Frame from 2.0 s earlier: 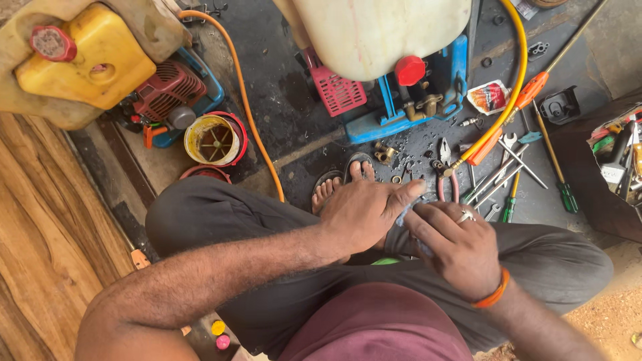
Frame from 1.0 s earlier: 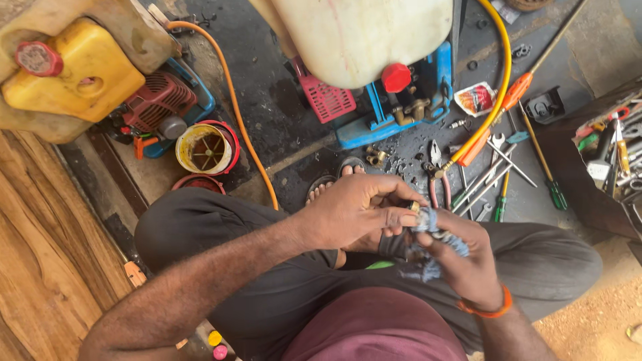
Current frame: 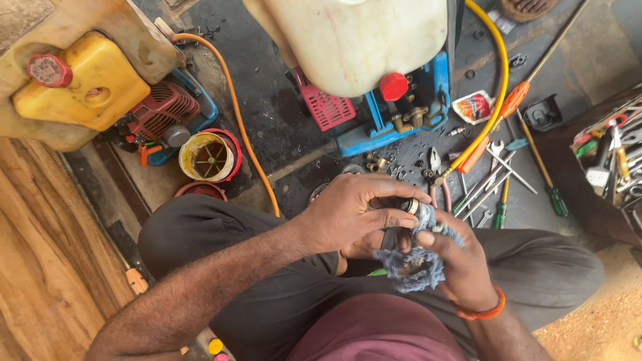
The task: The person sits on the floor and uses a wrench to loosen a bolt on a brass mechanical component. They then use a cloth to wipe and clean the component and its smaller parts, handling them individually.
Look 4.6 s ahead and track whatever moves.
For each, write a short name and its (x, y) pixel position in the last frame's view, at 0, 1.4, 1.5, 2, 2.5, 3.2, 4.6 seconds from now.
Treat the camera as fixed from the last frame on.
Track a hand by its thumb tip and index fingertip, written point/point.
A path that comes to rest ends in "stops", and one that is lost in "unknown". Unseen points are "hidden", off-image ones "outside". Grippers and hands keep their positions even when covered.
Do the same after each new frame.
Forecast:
blue cleaning rag: (419, 256) (417, 232) (411, 213) (426, 240) (422, 236) (424, 229) (405, 212)
round brass cap nut: (412, 207) (405, 207) (404, 197) (401, 186) (407, 196) (412, 196) (396, 192)
left hand: (408, 223)/(423, 198) (403, 203)/(402, 217) (402, 192)/(402, 208) (405, 200)/(403, 184) (401, 213)/(411, 179) (405, 203)/(403, 194) (383, 158)/(384, 149)
right hand: (423, 238)/(407, 228) (421, 235)/(413, 212) (440, 228)/(425, 208) (434, 202)/(429, 199) (413, 205)/(409, 197) (419, 206)/(418, 193) (410, 193)/(403, 185)

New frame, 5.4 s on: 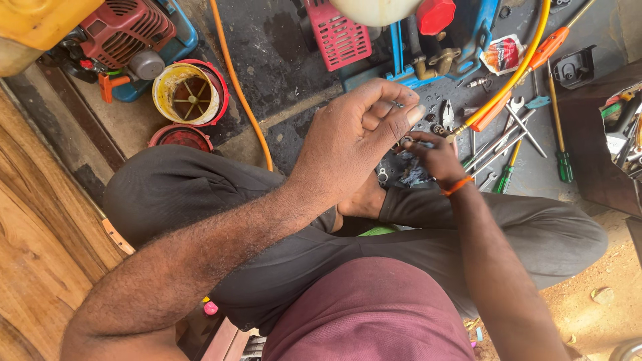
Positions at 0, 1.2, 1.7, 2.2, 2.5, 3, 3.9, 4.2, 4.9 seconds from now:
blue cleaning rag: (413, 170) (384, 120) (395, 156) (399, 171) (410, 168) (456, 175) (489, 145) (460, 172) (468, 174)
round brass cap nut: (406, 143) hidden hidden hidden (413, 142) (423, 141) (449, 160) hidden hidden
left hand: (413, 115)/(410, 99) (380, 92)/(397, 107) (416, 117)/(400, 100) (411, 128)/(402, 116) (413, 143)/(402, 128) (413, 134)/(419, 149) (433, 154)/(441, 173) (429, 155)/(439, 167) (439, 171)/(446, 181)
right hand: (406, 146)/(401, 138) (390, 145)/(399, 104) (409, 143)/(412, 145) (389, 147)/(393, 138) (410, 151)/(406, 136) (484, 152)/(473, 131) (513, 128)/(493, 119) (448, 175)/(451, 138) (464, 174)/(476, 159)

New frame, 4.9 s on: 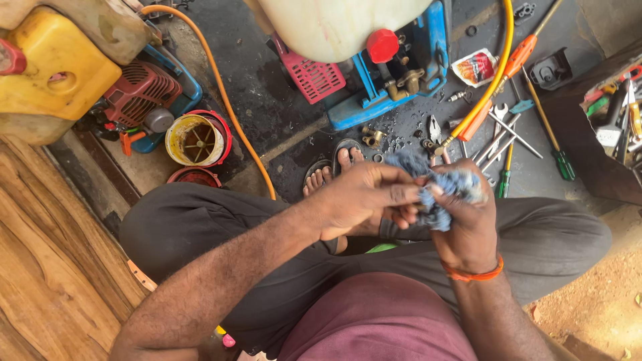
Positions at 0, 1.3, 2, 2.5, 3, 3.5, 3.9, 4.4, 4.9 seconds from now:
blue cleaning rag: (438, 191) (407, 195) (474, 164) (412, 192) (416, 198) (425, 195) (415, 187) (421, 218) (412, 214)
round brass cap nut: hidden hidden hidden hidden hidden (419, 216) (412, 224) (404, 233) hidden
left hand: (410, 189)/(422, 198) (394, 168)/(405, 172) (404, 183)/(406, 199) (397, 190)/(403, 192) (394, 187)/(403, 196) (405, 201)/(411, 212) (395, 179)/(405, 187) (397, 225)/(399, 231) (389, 213)/(389, 224)
right hand: (435, 191)/(444, 175) (395, 192)/(400, 145) (532, 144)/(477, 132) (400, 216)/(401, 168) (398, 214)/(419, 190) (435, 181)/(421, 176) (399, 202)/(412, 181) (414, 224)/(415, 212) (394, 232)/(403, 210)

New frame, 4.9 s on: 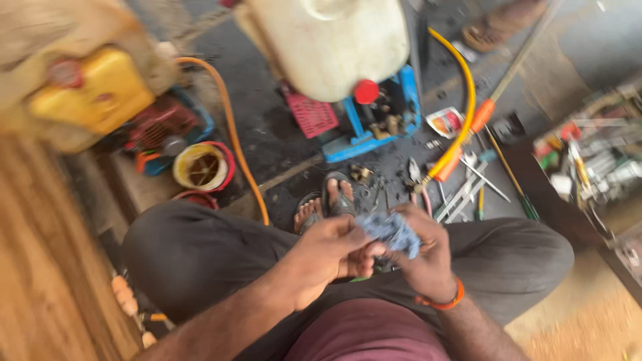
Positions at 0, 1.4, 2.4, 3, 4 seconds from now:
blue cleaning rag: (389, 234) (395, 199) (426, 204) (414, 209) (410, 251)
round brass cap nut: hidden hidden (374, 186) (378, 193) (394, 215)
left hand: (369, 232)/(370, 244) (363, 180)/(377, 181) (365, 180)/(375, 186) (373, 189)/(379, 199) (401, 228)/(401, 202)
right hand: (375, 251)/(381, 230) (409, 195)/(401, 180) (445, 182)/(425, 179) (400, 213)/(419, 198) (411, 226)/(396, 224)

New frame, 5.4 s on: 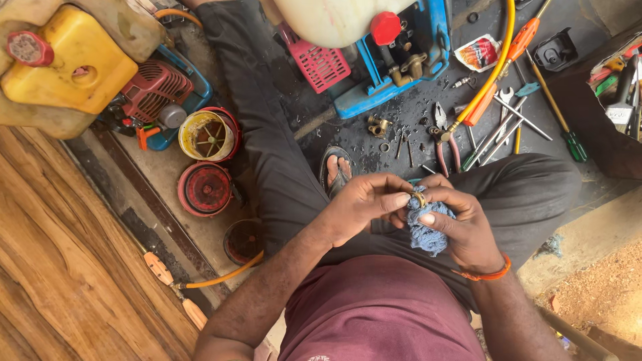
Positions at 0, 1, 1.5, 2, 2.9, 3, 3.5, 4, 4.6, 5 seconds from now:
blue cleaning rag: (429, 225) (429, 233) (431, 242) (433, 250) (416, 237) (416, 236) (425, 249) (416, 240) (423, 250) (419, 230)
round brass cap nut: (418, 200) (420, 208) (420, 213) (416, 217) (402, 213) (404, 209) (402, 213) (401, 216) (403, 212) (405, 209)
left hand: (404, 197)/(414, 196) (407, 215)/(420, 189) (412, 225)/(426, 198) (404, 248)/(413, 206) (393, 211)/(396, 198) (395, 211)/(395, 197) (401, 213)/(402, 208) (395, 221)/(398, 217) (401, 214)/(406, 204) (402, 213)/(403, 209)
right hand: (425, 222)/(418, 205) (436, 200)/(416, 199) (422, 218)/(415, 215) (423, 229)/(414, 226) (404, 229)/(404, 219) (406, 226)/(407, 217) (420, 212)/(406, 207) (407, 233)/(407, 224) (416, 222)/(410, 216) (411, 227)/(412, 216)

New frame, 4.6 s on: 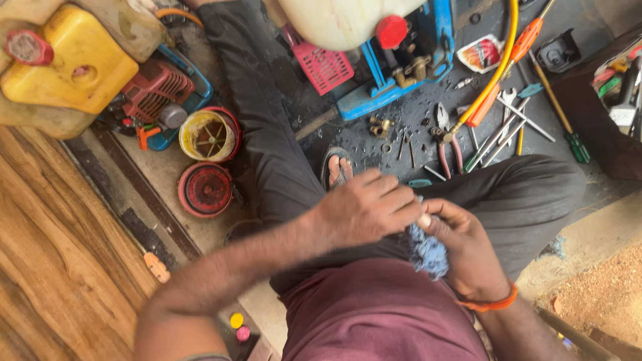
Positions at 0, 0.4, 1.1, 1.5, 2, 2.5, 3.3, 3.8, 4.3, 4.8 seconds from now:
blue cleaning rag: (428, 249) (424, 229) (419, 225) (415, 223) (416, 222) (415, 226) (416, 225) (417, 235) stops
round brass cap nut: (409, 211) (411, 208) (411, 187) (406, 196) (404, 195) (407, 201) (398, 199) (406, 209) (413, 204) (410, 214)
left hand: (406, 213)/(412, 203) (407, 212)/(408, 208) (402, 194)/(404, 180) (399, 199)/(398, 188) (393, 195)/(394, 182) (398, 209)/(398, 190) (392, 204)/(393, 192) (400, 213)/(398, 200) (402, 207)/(397, 199) (405, 214)/(405, 203)
right hand: (421, 221)/(415, 215) (416, 226)/(417, 215) (419, 200)/(413, 197) (409, 211)/(409, 203) (409, 206)/(408, 200) (406, 208)/(407, 203) (404, 221)/(404, 207) (409, 225)/(410, 215) (422, 207)/(413, 210) (409, 231)/(415, 219)

